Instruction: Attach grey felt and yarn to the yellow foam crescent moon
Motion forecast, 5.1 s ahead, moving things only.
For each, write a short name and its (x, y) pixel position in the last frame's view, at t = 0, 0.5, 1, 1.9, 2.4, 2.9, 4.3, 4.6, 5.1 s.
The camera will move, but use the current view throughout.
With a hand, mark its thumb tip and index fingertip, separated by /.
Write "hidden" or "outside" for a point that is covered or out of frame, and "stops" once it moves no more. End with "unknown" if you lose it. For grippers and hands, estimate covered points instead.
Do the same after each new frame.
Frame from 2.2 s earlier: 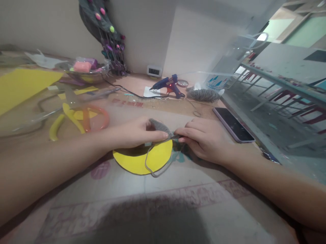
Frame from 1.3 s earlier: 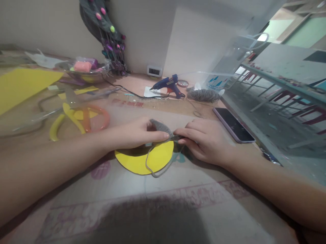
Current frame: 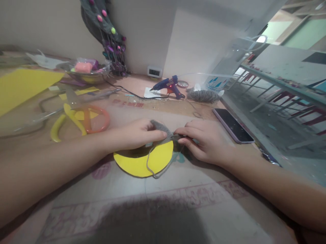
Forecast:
small metal craft tool: (177, 137) (177, 138) (178, 137) (177, 138) (177, 138) (178, 137) (184, 135) (185, 132) (184, 135)
right hand: (179, 140)/(175, 135) (178, 141)/(175, 136) (181, 140)/(176, 136) (178, 142)/(175, 136) (178, 140)/(175, 137) (179, 141)/(175, 136) (172, 139)/(176, 144) (173, 138)/(176, 142) (172, 141)/(177, 145)

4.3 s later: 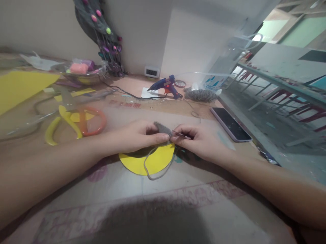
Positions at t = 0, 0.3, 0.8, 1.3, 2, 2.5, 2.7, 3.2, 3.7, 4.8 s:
left hand: (169, 140)/(159, 147) (168, 136)/(159, 146) (169, 139)/(165, 145) (168, 139)/(167, 144) (168, 138)/(165, 143) (167, 138)/(166, 141) (168, 137)/(168, 139) (167, 138)/(167, 141) (165, 138)/(166, 141) (168, 139)/(163, 144)
right hand: (169, 139)/(173, 144) (170, 138)/(174, 142) (169, 141)/(174, 146) (171, 141)/(173, 144) (177, 135)/(172, 134) (179, 135)/(173, 133) (179, 137)/(173, 135) (178, 139)/(173, 136) (174, 139)/(174, 134) (170, 141)/(172, 143)

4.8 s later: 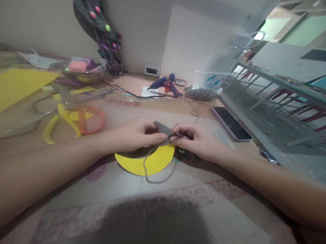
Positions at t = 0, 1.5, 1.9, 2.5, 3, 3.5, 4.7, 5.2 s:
small metal craft tool: (180, 135) (174, 136) (174, 138) stops
right hand: (169, 140)/(172, 142) (176, 140)/(173, 133) (176, 139)/(173, 136) (177, 140)/(173, 135) (176, 140)/(172, 135) (177, 140)/(172, 134) (175, 142)/(171, 136) (175, 141)/(172, 137)

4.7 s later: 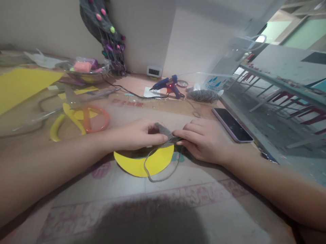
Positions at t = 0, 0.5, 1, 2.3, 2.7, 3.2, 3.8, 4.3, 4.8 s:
small metal craft tool: (176, 139) (176, 139) (180, 135) (182, 136) (185, 132) (183, 135) (184, 134) (179, 135) (178, 136)
grey yarn strand: (158, 181) (158, 181) (158, 180) (160, 186) (161, 186) (161, 187) (161, 187) (160, 185) (159, 185)
right hand: (178, 142)/(174, 136) (178, 141)/(174, 137) (178, 138)/(177, 133) (173, 142)/(175, 146) (175, 139)/(175, 143) (171, 141)/(175, 146) (173, 138)/(175, 144) (181, 137)/(177, 132) (180, 139)/(176, 134)

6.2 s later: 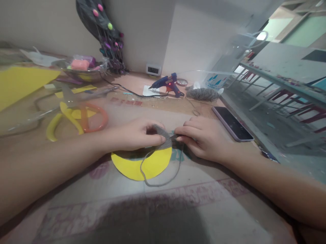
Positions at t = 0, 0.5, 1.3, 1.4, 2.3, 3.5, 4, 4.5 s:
yellow foam crescent moon: (149, 167) (149, 167) (148, 168) (148, 168) (148, 169) (154, 163) (156, 162) (156, 159)
small metal craft tool: (175, 136) (176, 136) (175, 138) (175, 137) (176, 138) (183, 134) stops
left hand: (165, 140)/(165, 144) (165, 140)/(167, 143) (166, 142)/(165, 144) (166, 142)/(165, 144) (165, 142)/(163, 145) (170, 136)/(164, 140) stops
right hand: (178, 138)/(175, 135) (178, 138)/(175, 135) (178, 140)/(175, 136) (178, 139)/(175, 136) (178, 142)/(174, 136) (171, 137)/(175, 144) (170, 140)/(177, 144) (173, 135)/(177, 140)

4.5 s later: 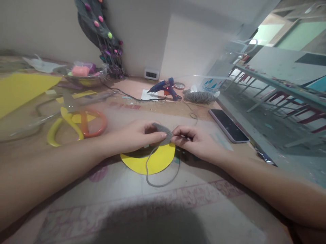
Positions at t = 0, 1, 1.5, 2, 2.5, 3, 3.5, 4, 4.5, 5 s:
small metal craft tool: (181, 137) (181, 137) (182, 138) (182, 137) (177, 130) (179, 133) (181, 134) (181, 135) (179, 137) (178, 136)
right hand: (170, 138)/(174, 142) (170, 138)/(171, 143) (171, 140)/(171, 144) (173, 139)/(172, 141) (176, 135)/(170, 128) (169, 140)/(171, 141) (170, 142)/(173, 143) (171, 143)/(172, 143) (168, 144)/(172, 146) (170, 143)/(170, 144)

